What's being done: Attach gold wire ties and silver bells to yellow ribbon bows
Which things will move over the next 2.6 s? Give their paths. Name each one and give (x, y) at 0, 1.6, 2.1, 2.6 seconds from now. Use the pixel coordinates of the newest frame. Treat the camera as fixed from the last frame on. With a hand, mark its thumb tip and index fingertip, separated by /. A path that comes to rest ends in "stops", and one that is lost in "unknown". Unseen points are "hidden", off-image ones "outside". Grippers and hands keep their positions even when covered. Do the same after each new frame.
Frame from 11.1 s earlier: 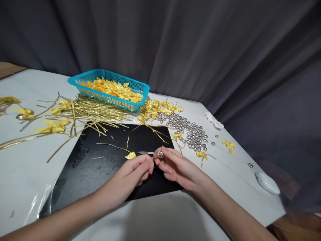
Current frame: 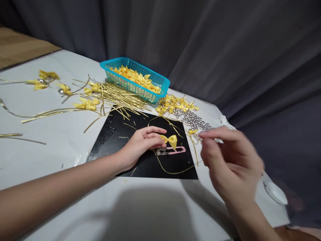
thin gold thread: (176, 173) (270, 168) (211, 181) (186, 172)
left hand: (168, 139)/(167, 135) (172, 141)/(170, 143) (170, 138)/(167, 139) (171, 139)/(167, 141)

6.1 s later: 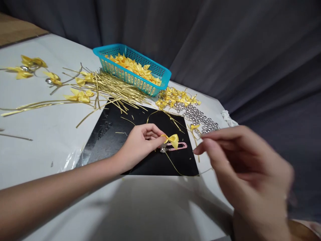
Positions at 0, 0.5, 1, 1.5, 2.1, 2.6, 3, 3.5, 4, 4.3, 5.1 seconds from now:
yellow ribbon bow: (171, 140) (170, 138) (170, 138) (169, 138) (169, 134) (171, 131) (171, 135) (171, 142) (173, 134) (179, 138) (177, 133)
thin gold thread: (181, 173) (173, 162) (173, 163) (173, 162) (172, 161) (173, 162) (170, 158) hidden hidden hidden (172, 155)
left hand: (170, 139)/(166, 140) (168, 138)/(164, 139) (168, 137)/(164, 138) (168, 137)/(164, 138) (171, 136)/(169, 138) (170, 133)/(166, 128) (172, 136)/(174, 134) (170, 142)/(173, 141) (172, 140)/(168, 139) (169, 143)/(174, 144) (168, 138)/(171, 139)
right hand: (199, 143)/(196, 145) (179, 145)/(177, 150) (180, 145)/(177, 150) (179, 144)/(177, 149) (178, 146)/(176, 151) (179, 141)/(177, 145) (176, 145)/(173, 148) (172, 147)/(169, 150) (172, 144)/(172, 141) (175, 147)/(176, 146) (176, 140)/(174, 147)

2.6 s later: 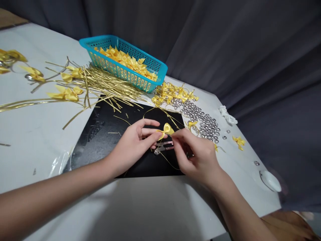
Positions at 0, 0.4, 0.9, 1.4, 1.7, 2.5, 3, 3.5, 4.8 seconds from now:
yellow ribbon bow: (167, 130) (167, 134) (167, 142) (169, 133) (175, 137) (173, 132) (176, 136) (171, 128) (181, 140)
thin gold thread: (169, 163) (166, 159) hidden hidden hidden (168, 155) (170, 156) (170, 157) hidden
left hand: (166, 132)/(162, 127) (168, 135)/(170, 133) (166, 141)/(169, 140) (168, 140)/(164, 138) (165, 143)/(170, 144) (163, 137)/(166, 138) (164, 149)/(173, 151) (161, 137)/(166, 137) (167, 153)/(177, 152)
right hand: (175, 140)/(173, 144) (172, 145)/(169, 148) (168, 146)/(165, 150) (168, 143)/(168, 141) (172, 147)/(172, 146) (172, 139)/(170, 147) (175, 146)/(171, 154) (167, 133)/(171, 140) (177, 151)/(173, 147)

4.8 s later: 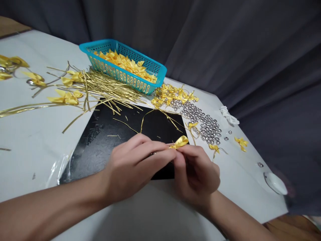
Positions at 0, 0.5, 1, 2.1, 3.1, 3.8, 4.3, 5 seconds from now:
yellow ribbon bow: (180, 143) (178, 142) (173, 147) (173, 156) (174, 142) (171, 146) (176, 152) (178, 157)
small silver bell: hidden (193, 147) hidden hidden hidden (158, 155) hidden hidden
thin gold thread: hidden (178, 157) (176, 159) hidden (164, 161) (168, 159) (163, 161) (164, 165)
left hand: (166, 156)/(176, 156) (159, 148)/(172, 150) (167, 152)/(171, 153) (168, 157)/(170, 160) (165, 153)/(168, 152) (163, 142)/(167, 144) (165, 147)/(169, 152) (166, 157)/(169, 161)
right hand: (176, 154)/(172, 150) (191, 145)/(189, 134) (178, 139)/(176, 145) (178, 134)/(174, 140) (168, 140)/(167, 148) (172, 132)/(172, 137) (169, 137)/(174, 137) (169, 142)/(174, 143)

